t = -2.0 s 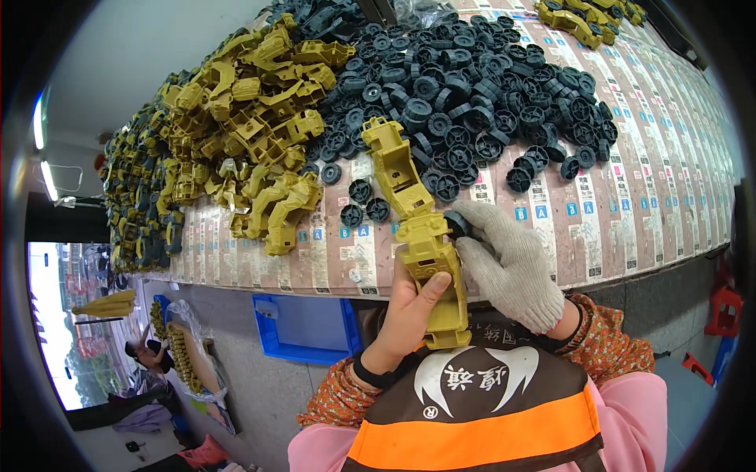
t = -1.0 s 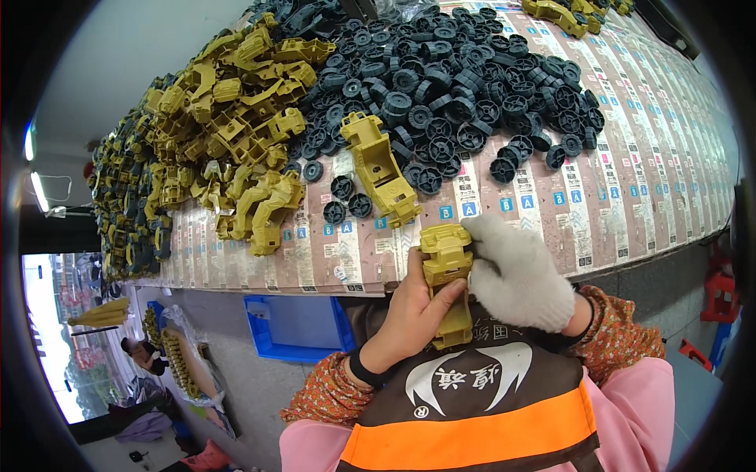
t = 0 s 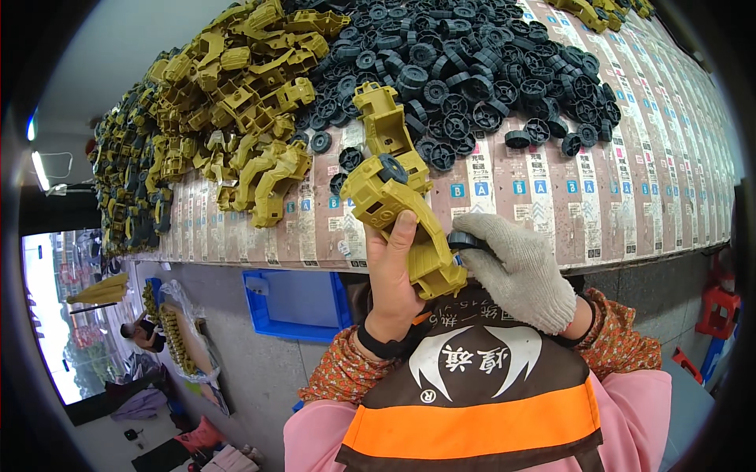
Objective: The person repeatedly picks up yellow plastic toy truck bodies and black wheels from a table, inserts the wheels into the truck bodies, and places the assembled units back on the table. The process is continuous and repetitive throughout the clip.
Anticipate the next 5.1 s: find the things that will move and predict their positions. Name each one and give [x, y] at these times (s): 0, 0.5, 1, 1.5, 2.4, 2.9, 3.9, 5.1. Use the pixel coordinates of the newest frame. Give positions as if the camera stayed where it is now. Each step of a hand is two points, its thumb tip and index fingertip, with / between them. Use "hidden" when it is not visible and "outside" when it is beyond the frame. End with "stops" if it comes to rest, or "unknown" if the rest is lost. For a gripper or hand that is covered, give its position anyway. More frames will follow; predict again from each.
yellow toy truck body: [409, 229] [412, 230] [412, 231] [410, 233] [485, 198] [444, 238] [464, 258] [445, 247]
black plastic wheel: [393, 169] [401, 171] [394, 171] [404, 178] hidden hidden [433, 223] [414, 211]
black plastic wheel: [517, 139] [517, 139] [517, 139] [517, 139] [517, 139] [512, 145] [489, 203] [457, 199]
left hand: [402, 211]/[401, 194] [413, 217]/[405, 195] [407, 218]/[400, 193] [426, 230]/[388, 195] [414, 235]/[435, 184] [444, 219]/[422, 181] [476, 250]/[436, 189] [457, 231]/[424, 183]
right hand: [470, 255]/[464, 225] [470, 257]/[457, 228] [469, 257]/[456, 231] [476, 276]/[460, 246] [518, 226]/[518, 209] [523, 147]/[523, 130] [494, 220]/[489, 194] [551, 144]/[540, 124]

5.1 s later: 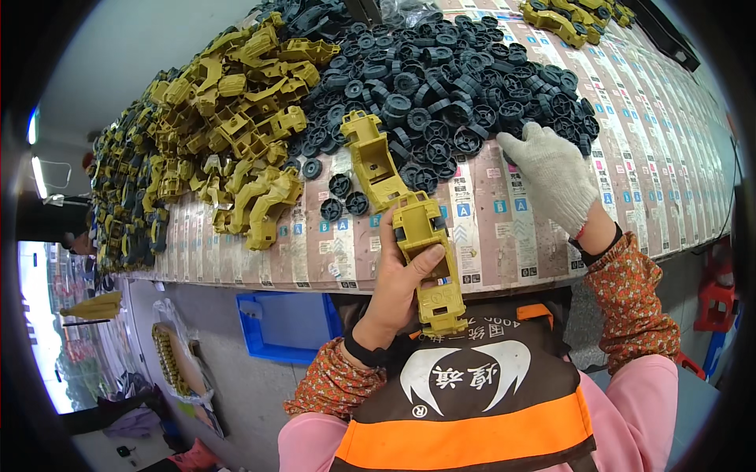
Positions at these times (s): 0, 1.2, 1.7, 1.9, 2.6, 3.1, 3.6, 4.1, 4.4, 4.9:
yellow toy truck body: [428, 264] [403, 255] [417, 261] [418, 238] outside outside outside hidden hidden hidden
yellow toy truck body: [374, 160] [374, 160] [374, 160] [374, 160] [374, 160] [373, 166] [358, 196] [391, 251] [396, 258] [419, 263]
black plastic wheel: [439, 219] [396, 207] [409, 212] hidden hidden hidden hidden hidden hidden hidden
black plastic wheel: [510, 155] [459, 273] hidden hidden hidden hidden hidden hidden hidden hidden
black plastic wheel: hidden [515, 152] [515, 152] [515, 152] [515, 152] [515, 152] [513, 152] [510, 171] [508, 191] [502, 208]
left hand: [439, 250]/[408, 206] [402, 235]/[363, 207] [441, 252]/[342, 229] [442, 233]/[353, 207] [371, 212]/[362, 188] [385, 168]/[340, 136] [340, 194]/[349, 168] [361, 227]/[390, 199] [365, 231]/[399, 208] [381, 236]/[411, 215]
right hand: [529, 162]/[518, 143] [467, 285]/[448, 255] [470, 297]/[456, 248] [466, 299]/[459, 237] outside [545, 115]/[534, 92] [531, 160]/[521, 147] [517, 174]/[507, 160] [515, 182]/[512, 170] [510, 213]/[505, 194]

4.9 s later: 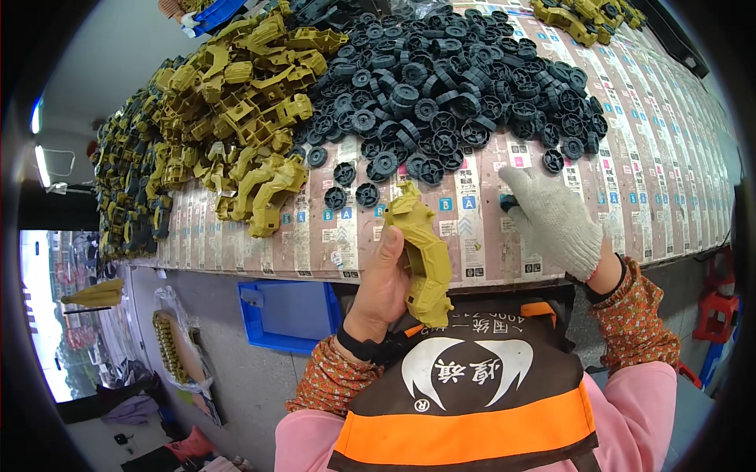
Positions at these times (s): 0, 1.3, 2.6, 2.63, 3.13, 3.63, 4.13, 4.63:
yellow toy truck body: [423, 254] [466, 272] [426, 232] [425, 232] [425, 232] [424, 231] [418, 234] [424, 253]
black plastic wheel: [509, 202] [489, 243] [418, 189] [418, 189] [416, 186] [409, 190] [404, 195] [413, 212]
black plastic wheel: [552, 160] [552, 160] [479, 261] [479, 261] [472, 256] [471, 253] [464, 260] [476, 270]
left hand: [386, 225]/[416, 206] [474, 273]/[459, 228] [413, 207]/[412, 195] [411, 207]/[411, 195] [414, 212]/[394, 193] [411, 214]/[387, 193] [421, 229]/[363, 197] [445, 269]/[360, 232]
right hand: [517, 207]/[512, 188] [493, 254]/[486, 237] [480, 272]/[480, 254] [479, 274]/[479, 254] [484, 270]/[476, 246] [488, 265]/[483, 241] [484, 273]/[472, 248] [493, 285]/[464, 256]

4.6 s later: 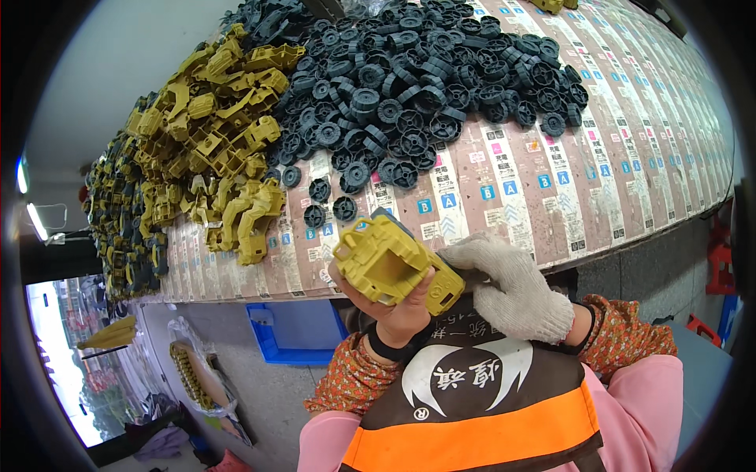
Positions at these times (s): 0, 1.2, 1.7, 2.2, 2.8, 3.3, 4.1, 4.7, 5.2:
yellow toy truck body: [399, 267] [425, 222] [418, 242] [441, 254] [446, 255] [457, 256] [419, 247] [388, 218] [383, 222]
black plastic wheel: [390, 221] hidden hidden hidden hidden [429, 223] hidden hidden hidden
black plastic wheel: [552, 124] [552, 124] [524, 116] [468, 193] [470, 195] [482, 217] hidden hidden [362, 165]
black plastic wheel: hidden hidden hidden [498, 122] [498, 122] [498, 122] [475, 175] [450, 225] [445, 229]
left hand: [433, 273]/[339, 250] [404, 214]/[409, 186] [404, 218]/[412, 197] [447, 235]/[414, 185] [458, 239]/[416, 188] [472, 254]/[431, 196] [415, 225]/[386, 192] [356, 198]/[374, 179] [358, 199]/[362, 179]
right hand: [484, 284]/[448, 258] [493, 232]/[493, 220] [531, 123]/[534, 116] [472, 207]/[461, 188] [476, 205]/[469, 185] [488, 230]/[477, 204] [491, 143]/[492, 135] [456, 245]/[446, 218] [456, 236]/[446, 212]

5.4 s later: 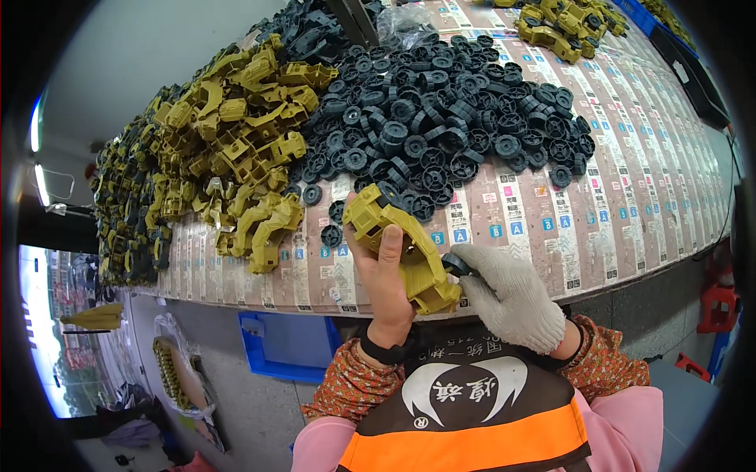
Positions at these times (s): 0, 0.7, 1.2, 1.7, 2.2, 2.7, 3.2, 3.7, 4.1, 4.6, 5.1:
yellow toy truck body: [403, 248] [416, 252] [427, 258] [437, 195] outside [558, 2] [558, 2] [558, 2] hidden hidden hidden
yellow toy truck body: hidden hidden hidden [264, 154] [264, 154] [264, 154] [268, 132] [259, 190] [361, 259] [415, 283] [443, 301]
yellow toy truck body: hidden hidden hidden hidden hidden hidden hidden [213, 124] [324, 186] [344, 211] [344, 211]
black plastic wheel: [390, 195] [408, 203] hidden hidden hidden hidden hidden hidden hidden hidden hidden
black plastic wheel: [560, 177] [560, 177] [560, 177] [560, 177] [560, 177] [560, 177] [560, 177] [560, 177] [560, 177] [551, 186] [464, 246]
left hand: [388, 225]/[377, 208] [420, 237]/[357, 199] [455, 258]/[369, 211] [431, 217]/[371, 178] [322, 244]/[312, 227] [289, 172]/[277, 151] [296, 149]/[276, 122] [192, 163]/[242, 136] [310, 214]/[342, 188] [377, 241]/[403, 219] [443, 270]/[431, 235]
right hand: [467, 278]/[458, 254] [475, 272]/[465, 252] [476, 295]/[461, 266] [465, 261]/[478, 208] outside [535, 138]/[524, 117] [553, 206]/[542, 181] [558, 196]/[551, 180] [574, 174]/[572, 164] [553, 190]/[553, 172] [474, 255]/[461, 225]

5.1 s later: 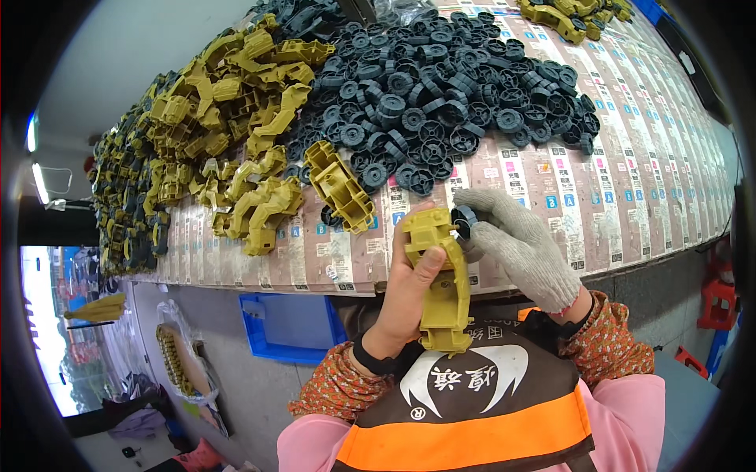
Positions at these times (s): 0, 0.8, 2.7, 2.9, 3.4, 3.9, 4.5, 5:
yellow toy truck body: [441, 278] [452, 284] [396, 241] [396, 240] [392, 243] [438, 261] [410, 223] [395, 246]
black plastic wheel: [463, 221] [475, 245] [377, 179] [379, 179] [394, 198] hidden hidden hidden
left hand: [441, 246]/[430, 210] [471, 269]/[447, 219] [368, 212]/[384, 201] [373, 212]/[377, 195] [410, 231]/[331, 190] [456, 259]/[417, 185] [384, 222]/[384, 188] [393, 234]/[397, 211]
right hand: [474, 230]/[460, 200] [485, 257]/[475, 236] [474, 252]/[459, 230] [461, 257]/[446, 234] [468, 280]/[447, 242] [494, 236]/[477, 183] [477, 231]/[478, 222] [478, 146]/[469, 134]

